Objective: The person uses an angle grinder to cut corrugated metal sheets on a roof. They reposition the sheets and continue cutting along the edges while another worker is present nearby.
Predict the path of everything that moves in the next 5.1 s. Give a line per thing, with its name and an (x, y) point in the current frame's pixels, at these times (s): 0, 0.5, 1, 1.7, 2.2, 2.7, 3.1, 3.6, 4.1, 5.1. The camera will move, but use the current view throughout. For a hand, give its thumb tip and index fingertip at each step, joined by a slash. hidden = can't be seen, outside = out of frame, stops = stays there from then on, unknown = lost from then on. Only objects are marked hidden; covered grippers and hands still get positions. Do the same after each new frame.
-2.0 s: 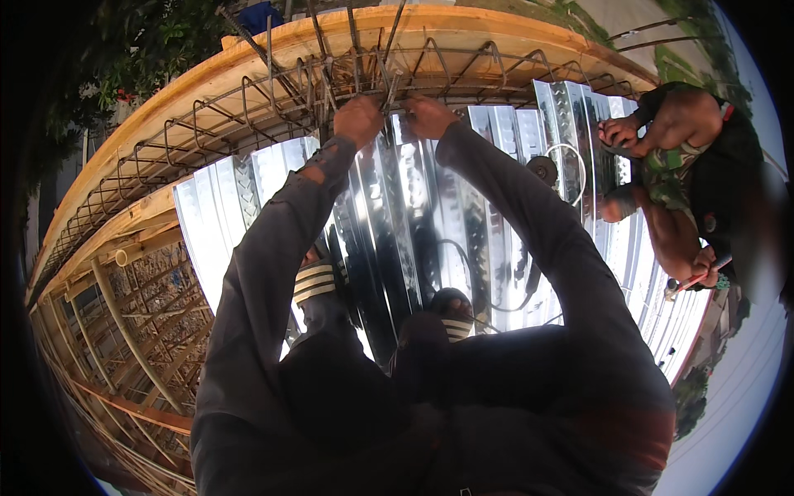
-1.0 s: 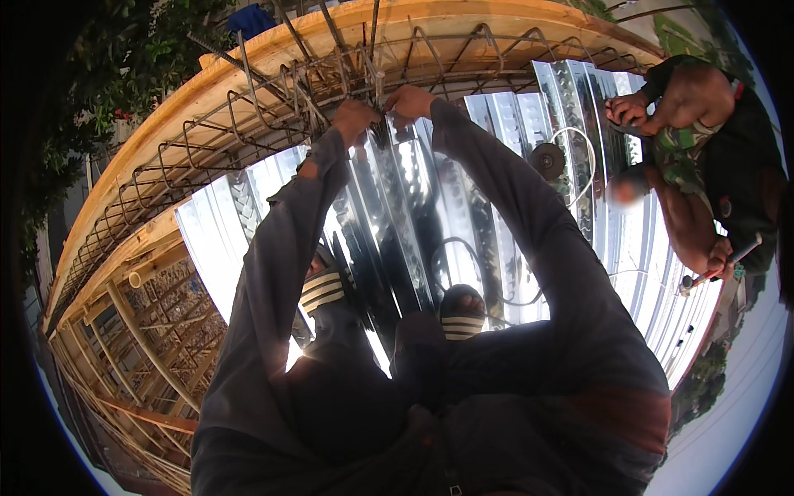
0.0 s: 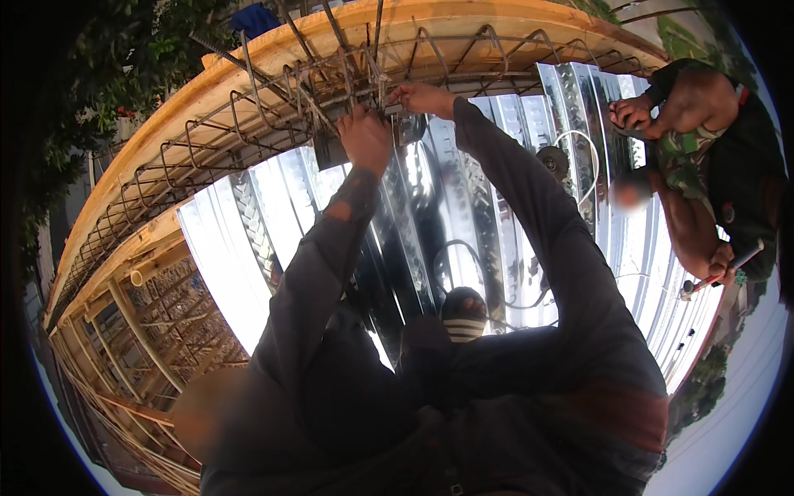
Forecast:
left hand: (386, 123)/(375, 117) (379, 120)/(370, 117) (393, 138)/(390, 131) (399, 182)/(406, 174) (392, 204)/(392, 192) (350, 192)/(346, 182) (344, 199)/(332, 185) (294, 305)/(293, 297) outside/(351, 491) (173, 153)/(177, 124)
right hand: (402, 107)/(389, 106) (405, 102)/(390, 97) (411, 101)/(396, 98) (389, 129)/(389, 108) (412, 178)/(406, 161) (404, 166)/(391, 153) (413, 149)/(399, 135) (384, 110)/(403, 95) (436, 114)/(442, 115) (458, 146)/(457, 138)

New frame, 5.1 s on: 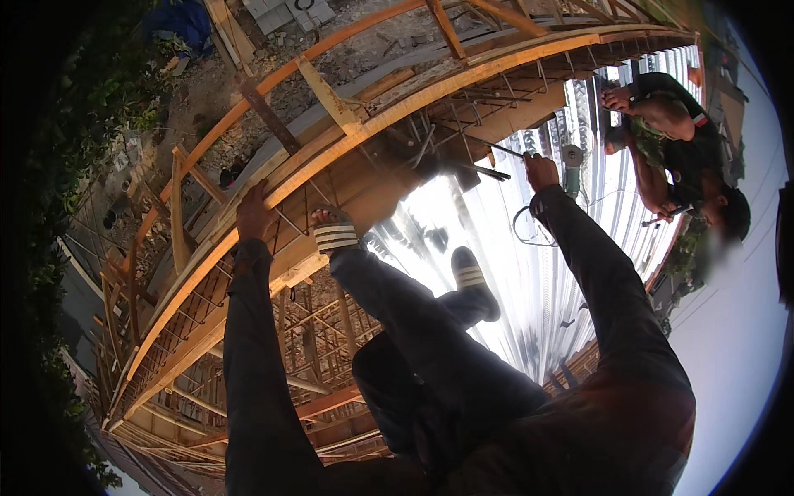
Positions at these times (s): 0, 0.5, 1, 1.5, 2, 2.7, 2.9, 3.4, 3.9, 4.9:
corrugated metal sheet: (465, 242) (465, 242) (465, 242) (465, 242) (465, 242) (439, 272) (432, 284) (429, 293) (424, 287) (427, 275)
left hand: (277, 209)/(263, 179) (266, 214)/(252, 185) (262, 203)/(251, 182) (267, 197)/(259, 180) (260, 199)/(255, 176) (345, 219)/(350, 187) (373, 212)/(369, 199) (387, 201)/(382, 199) (378, 190)/(369, 186) (373, 193)/(365, 190)
right hand: (528, 164)/(526, 157) (518, 172)/(517, 167) (525, 163)/(524, 155) (521, 166)/(521, 154) (516, 171)/(515, 157) (415, 323)/(409, 319) (405, 307)/(400, 299) (409, 318)/(407, 308) (400, 304)/(399, 289) (397, 301)/(391, 294)

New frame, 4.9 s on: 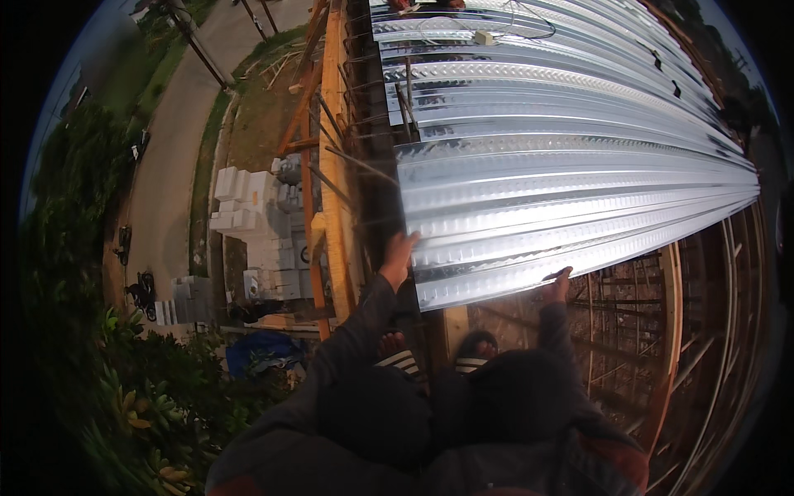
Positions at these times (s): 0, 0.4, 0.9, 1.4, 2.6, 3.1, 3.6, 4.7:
left hand: (421, 232)/(416, 240) (420, 226)/(411, 231) (358, 151)/(346, 150) (319, 158)/(317, 153) (340, 162)/(330, 163) (338, 162)/(331, 162) (340, 161)/(333, 162) (345, 158)/(337, 159)
right hand: (575, 265)/(563, 269) (583, 269)/(575, 271) (519, 235)/(527, 206) (503, 247)/(509, 200) (517, 94)/(524, 72) (480, 32)/(477, 21) (476, 98)/(471, 87) (501, 25)/(546, 8)

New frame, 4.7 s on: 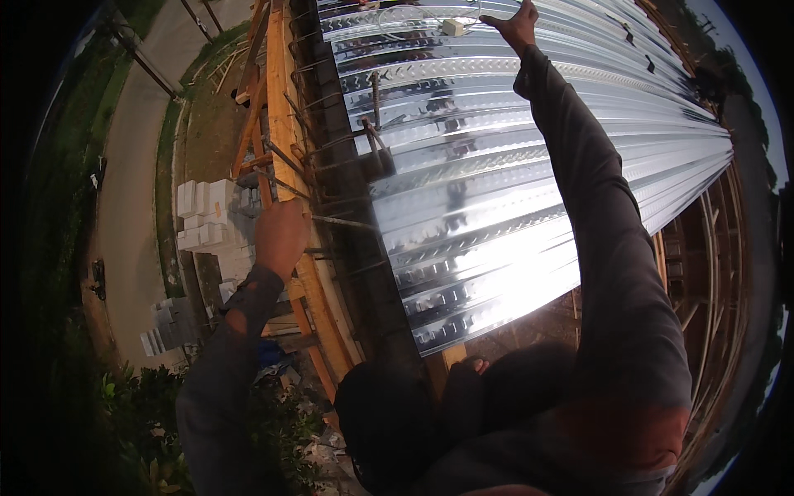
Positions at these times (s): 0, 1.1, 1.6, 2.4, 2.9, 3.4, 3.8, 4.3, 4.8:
teal angle grinder: hidden (718, 128) (610, 223) (443, 180) (435, 179) stops
left hand: (306, 217)/(297, 219) (313, 204)/(303, 205) (545, 270)/(518, 255) (480, 232)/(458, 223) (471, 222)/(452, 218) (469, 222)/(457, 226) (465, 224)/(453, 224) (465, 223)/(455, 232) (465, 224)/(457, 229)

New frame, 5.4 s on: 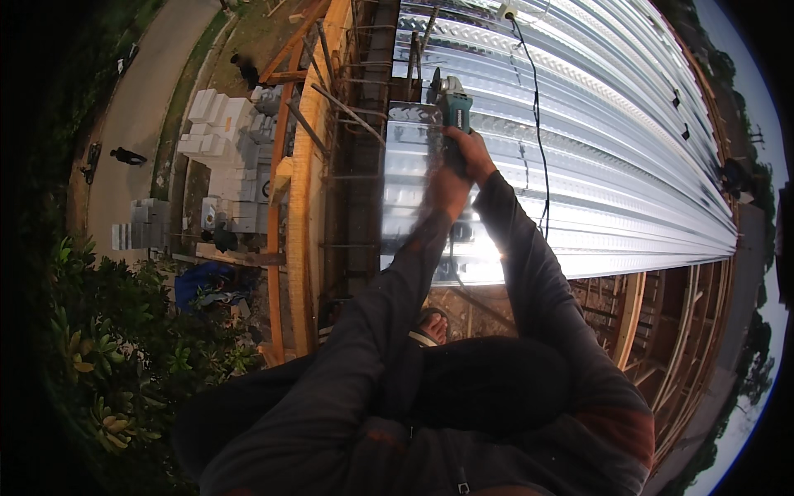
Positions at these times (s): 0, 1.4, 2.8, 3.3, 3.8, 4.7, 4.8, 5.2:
teal angle grinder: (454, 120) (454, 124) (451, 118) (469, 123) (395, 136) stops
left hand: (474, 169)/(464, 171) (473, 175)/(459, 181) (472, 164)/(452, 155) (447, 185)/(430, 174) (333, 171)/(331, 162) (346, 169)/(345, 163) stops
right hand: (446, 127)/(444, 129) (445, 132)/(443, 135) (445, 123)/(443, 131) (457, 123)/(450, 129) (382, 134)/(373, 135) (391, 134)/(381, 136) stops

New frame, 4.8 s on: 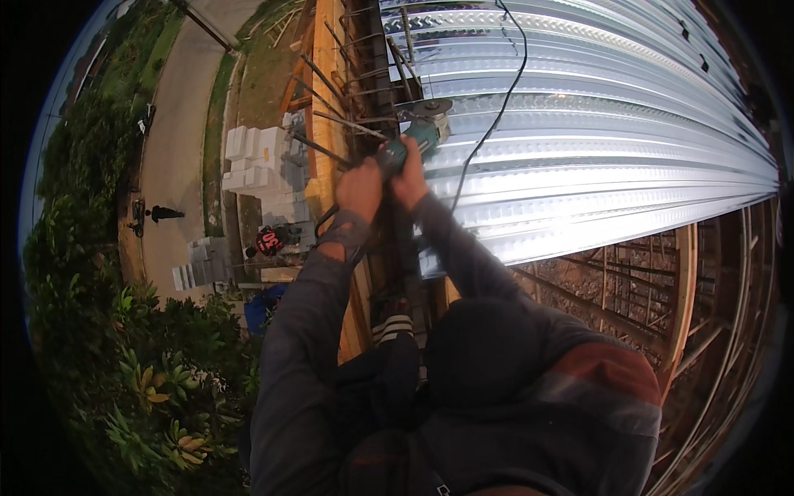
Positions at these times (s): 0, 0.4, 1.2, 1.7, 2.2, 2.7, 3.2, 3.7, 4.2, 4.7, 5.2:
teal angle grinder: (413, 139) (413, 139) (416, 139) (413, 139) (414, 139) (413, 138) (450, 112) (498, 80) (484, 78) (483, 67) (477, 70)
left hand: (370, 177)/(367, 172) (370, 176)/(368, 171) (374, 175)/(370, 169) (372, 174)/(368, 170) (370, 173)/(367, 169) (370, 172)/(367, 167) (435, 174)/(420, 159) (521, 159)/(502, 140) (468, 188)/(459, 177) stops
right hand: (404, 136)/(396, 140) (404, 136)/(395, 140) (406, 133)/(396, 139) (406, 133)/(397, 138) (405, 132)/(395, 137) (403, 132)/(396, 135) (441, 130)/(430, 130) (488, 133)/(482, 119) (522, 93)/(508, 66) (522, 81)/(507, 56) (517, 81)/(500, 58)

